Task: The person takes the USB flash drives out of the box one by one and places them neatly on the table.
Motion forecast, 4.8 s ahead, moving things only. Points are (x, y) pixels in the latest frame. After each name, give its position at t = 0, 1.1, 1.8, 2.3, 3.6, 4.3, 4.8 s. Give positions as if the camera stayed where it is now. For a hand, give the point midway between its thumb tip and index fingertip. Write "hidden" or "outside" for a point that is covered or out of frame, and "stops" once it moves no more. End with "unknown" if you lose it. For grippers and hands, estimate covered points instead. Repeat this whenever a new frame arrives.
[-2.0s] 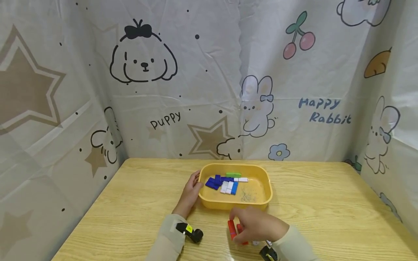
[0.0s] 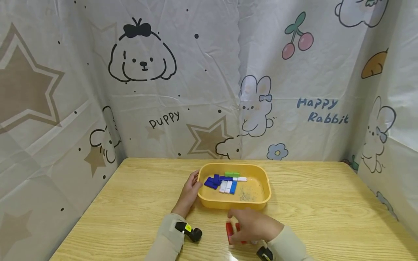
light blue USB flash drive: (233, 187) (233, 187) (234, 186) (233, 187) (226, 201) (222, 231) (221, 234)
right hand: (224, 226) (231, 187) (228, 186) (227, 186) (220, 200) (216, 228) (216, 232)

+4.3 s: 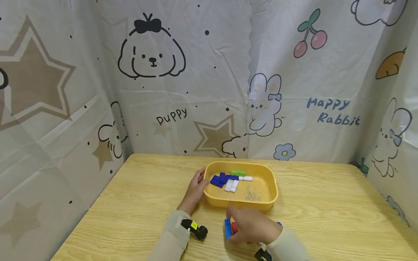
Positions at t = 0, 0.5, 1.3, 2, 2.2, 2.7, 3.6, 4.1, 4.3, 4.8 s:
white USB flash drive: (234, 186) (234, 186) (234, 186) (234, 186) (234, 186) (234, 186) (234, 185) (234, 184) (234, 184) (229, 199)
right hand: (222, 227) (221, 230) (220, 230) (227, 192) (227, 185) (226, 181) (227, 186) (228, 185) (229, 183) (224, 198)

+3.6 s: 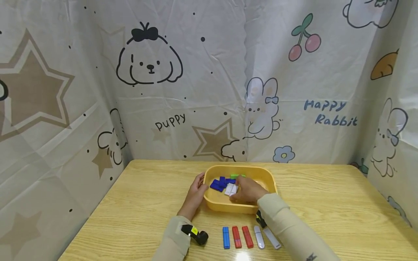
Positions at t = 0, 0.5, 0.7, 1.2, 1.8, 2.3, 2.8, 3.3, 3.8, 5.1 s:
white USB flash drive: (234, 189) (234, 188) (234, 188) (229, 204) (214, 232) (213, 238) stops
right hand: (227, 190) (228, 189) (229, 187) (224, 203) (209, 229) (209, 237) (210, 237) (210, 236) (209, 236) (215, 177)

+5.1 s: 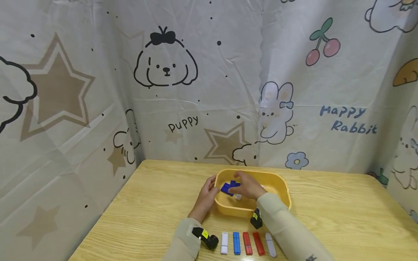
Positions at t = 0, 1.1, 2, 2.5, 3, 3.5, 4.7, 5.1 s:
dark blue USB flash drive: (233, 184) (233, 186) (236, 184) (242, 194) (231, 236) (225, 260) outside outside
right hand: (226, 181) (227, 186) (232, 181) (239, 190) (226, 223) (219, 249) (221, 260) (221, 259)

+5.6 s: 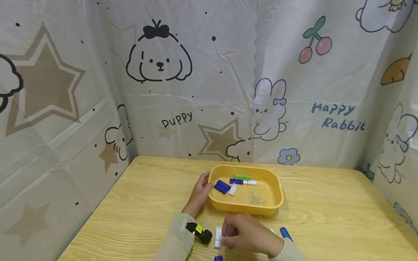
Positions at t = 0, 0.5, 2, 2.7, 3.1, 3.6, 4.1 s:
white USB flash drive: (233, 189) (233, 189) (233, 189) (235, 189) (240, 194) (236, 223) (234, 250)
right hand: (218, 234) (227, 184) (228, 190) (230, 189) (234, 194) (230, 222) (230, 246)

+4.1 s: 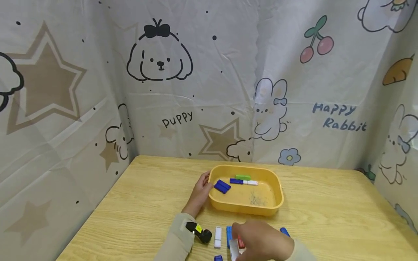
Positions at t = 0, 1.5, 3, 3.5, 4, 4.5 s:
white USB flash drive: (234, 249) (232, 258) (231, 256) hidden hidden hidden
right hand: (229, 246) (227, 252) (223, 227) (221, 183) stops

